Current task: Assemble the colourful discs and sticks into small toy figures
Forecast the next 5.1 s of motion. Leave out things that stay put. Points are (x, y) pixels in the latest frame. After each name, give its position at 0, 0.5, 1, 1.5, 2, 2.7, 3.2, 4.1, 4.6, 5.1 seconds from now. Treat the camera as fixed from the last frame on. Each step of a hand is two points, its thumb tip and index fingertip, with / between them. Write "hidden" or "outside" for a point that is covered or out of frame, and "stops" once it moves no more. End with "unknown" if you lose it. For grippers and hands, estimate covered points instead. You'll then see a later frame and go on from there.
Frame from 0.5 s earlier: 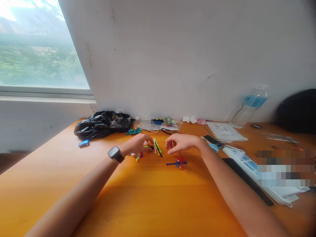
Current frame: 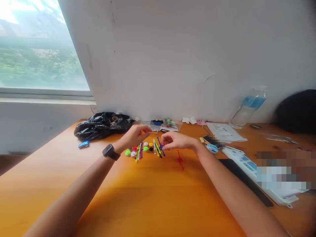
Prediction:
blue stick: (161, 147) (157, 124) (156, 129) (154, 139) (154, 149) stops
blue disc: (161, 146) (157, 124) (154, 133) hidden hidden (148, 157) (145, 154) stops
red stick: (180, 160) (180, 160) (180, 160) (180, 160) (180, 160) (168, 156) (159, 137) hidden hidden (157, 148)
red disc: (180, 160) (180, 160) (180, 160) (180, 160) (180, 160) (169, 156) (159, 137) (155, 158) (151, 154) (151, 154)
left hand: (151, 133)/(152, 134) (158, 135)/(158, 130) (155, 136)/(156, 135) (152, 148)/(152, 147) (149, 161)/(151, 162) (148, 160)/(151, 160) (153, 138)/(155, 138) (154, 161)/(156, 161) (144, 157)/(145, 154) (146, 147)/(147, 145)
right hand: (163, 151)/(164, 147) (155, 132)/(160, 131) (154, 134)/(154, 129) (153, 141)/(152, 137) (167, 148)/(163, 148) (170, 162)/(170, 158) (159, 138)/(160, 136) (154, 146)/(155, 141) (155, 147)/(155, 144) (153, 160)/(152, 143)

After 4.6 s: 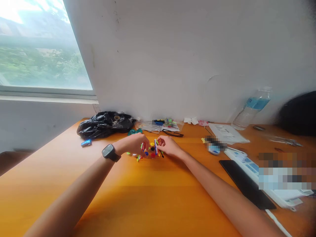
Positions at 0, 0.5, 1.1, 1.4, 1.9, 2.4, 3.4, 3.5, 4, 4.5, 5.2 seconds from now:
red stick: hidden (159, 148) hidden hidden hidden hidden hidden hidden (154, 153) stops
clear plastic bag: (171, 124) (171, 124) (171, 124) (171, 124) (171, 124) (171, 124) (171, 124) (171, 124) (170, 123) (170, 121) (173, 141)
left hand: (146, 156)/(147, 153) (148, 147)/(148, 145) (153, 157)/(155, 147) (151, 154)/(151, 150) (152, 155)/(151, 150) (133, 152)/(138, 140) (133, 156)/(136, 144) (135, 156)/(135, 144) (134, 144)/(134, 134) unknown
right hand: (157, 147)/(157, 144) (155, 160)/(154, 143) (154, 159)/(152, 148) (154, 158)/(153, 149) (157, 160)/(154, 152) (155, 154)/(154, 148) (155, 151)/(152, 148) (155, 151)/(152, 147) (170, 126)/(167, 127) (173, 120)/(171, 118) (179, 139)/(181, 136)

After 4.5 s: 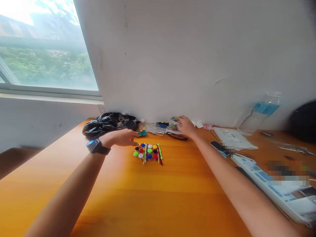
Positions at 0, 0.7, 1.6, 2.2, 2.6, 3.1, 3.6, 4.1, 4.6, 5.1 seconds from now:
clear plastic bag: (175, 124) (179, 145) (139, 120) (141, 119) stops
blue stick: hidden hidden (169, 147) (172, 147) (172, 126) (176, 129) (173, 136) (174, 140) (174, 143) (174, 151)
blue disc: hidden hidden hidden (172, 147) (171, 126) (174, 130) (173, 133) (172, 137) (168, 142) (164, 146)
yellow stick: hidden hidden (173, 155) (183, 153) (186, 153) (186, 153) (186, 153) (186, 153) hidden hidden
black stick: hidden (172, 151) (189, 160) stops
black disc: hidden (174, 151) (187, 159) stops
green disc: hidden (179, 143) (192, 153) (192, 153) (192, 153) (192, 153) (192, 153) hidden hidden hidden
white stick: hidden (183, 153) (188, 161) (192, 166) stops
right hand: (178, 123)/(176, 121) (185, 143)/(186, 140) (174, 157)/(171, 150) (182, 156)/(183, 157) (181, 130)/(181, 129) (174, 131)/(174, 128) (172, 136)/(173, 134) (171, 140)/(173, 138) (169, 142)/(171, 143) (179, 144)/(178, 143)

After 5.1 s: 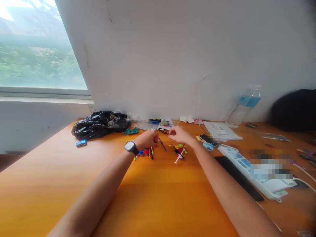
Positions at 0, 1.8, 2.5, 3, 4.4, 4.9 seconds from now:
yellow disc: hidden (161, 134) hidden hidden (156, 146) (156, 146)
black stick: (178, 153) (178, 153) (177, 151) (176, 150) (166, 124) (167, 125)
black disc: (177, 151) (177, 151) (177, 152) (177, 151) (165, 124) (165, 124)
left hand: (157, 145)/(157, 143) (162, 140)/(163, 138) (159, 150)/(158, 149) (159, 148)/(161, 149) (167, 128)/(170, 124) (167, 128)/(169, 125)

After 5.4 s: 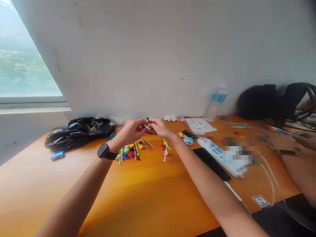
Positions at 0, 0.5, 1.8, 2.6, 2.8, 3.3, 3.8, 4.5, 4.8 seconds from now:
black stick: (151, 126) (154, 127) (145, 153) stops
black disc: (144, 126) hidden hidden (138, 152) stops
red stick: (163, 147) (163, 147) (162, 146) (152, 134) (148, 130) (146, 131) (147, 136) (148, 142) (148, 144)
red disc: (163, 147) (163, 147) (163, 147) (150, 132) (147, 130) (146, 130) (137, 134) (140, 140) (142, 142)
left hand: (148, 129)/(148, 129) (146, 139)/(145, 140) (142, 154)/(142, 150) (148, 137)/(149, 133) (148, 130)/(149, 129) (146, 134)/(148, 132) (143, 136)/(142, 136) (145, 141)/(145, 141) (144, 145)/(145, 144)
right hand: (147, 125)/(146, 126) (153, 128)/(151, 124) (163, 150)/(162, 145) (151, 135)/(150, 132) (145, 128)/(148, 124) (145, 131)/(147, 131) unknown

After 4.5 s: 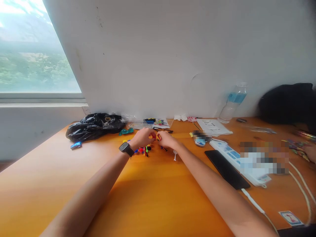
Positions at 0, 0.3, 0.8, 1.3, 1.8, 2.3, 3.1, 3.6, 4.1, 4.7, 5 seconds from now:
green stick: (177, 144) (177, 144) (175, 140) (163, 127) (161, 123) (163, 133) (165, 144) (165, 144) (165, 144) (164, 146) (164, 147)
green disc: (176, 143) (176, 143) (168, 133) (162, 123) (160, 126) (157, 133) (153, 144) stops
white stick: (175, 156) (175, 156) (175, 156) (175, 156) (175, 156) (175, 156) (175, 153) (163, 128) (158, 126) (161, 140) (160, 143)
white disc: (176, 152) (176, 152) (176, 152) (176, 152) (176, 152) (176, 152) (175, 152) (162, 126) (158, 126) (154, 150) (154, 150)
left hand: (155, 139)/(155, 139) (155, 142)/(156, 142) (154, 140)/(155, 141) (160, 130)/(161, 125) (161, 129)/(162, 126) (156, 137)/(155, 136) (156, 142)/(158, 140) (162, 132)/(162, 129) (157, 134)/(156, 132) (156, 156)/(157, 152) (154, 152)/(155, 151)
right hand: (158, 144)/(157, 139) (164, 139)/(164, 137) (175, 145)/(176, 142) (162, 128)/(162, 126) (159, 127)/(161, 125) (157, 133)/(159, 133) (174, 153)/(178, 148) (163, 130)/(163, 122) (157, 128)/(158, 129) (160, 148)/(163, 141) (160, 148)/(160, 141)

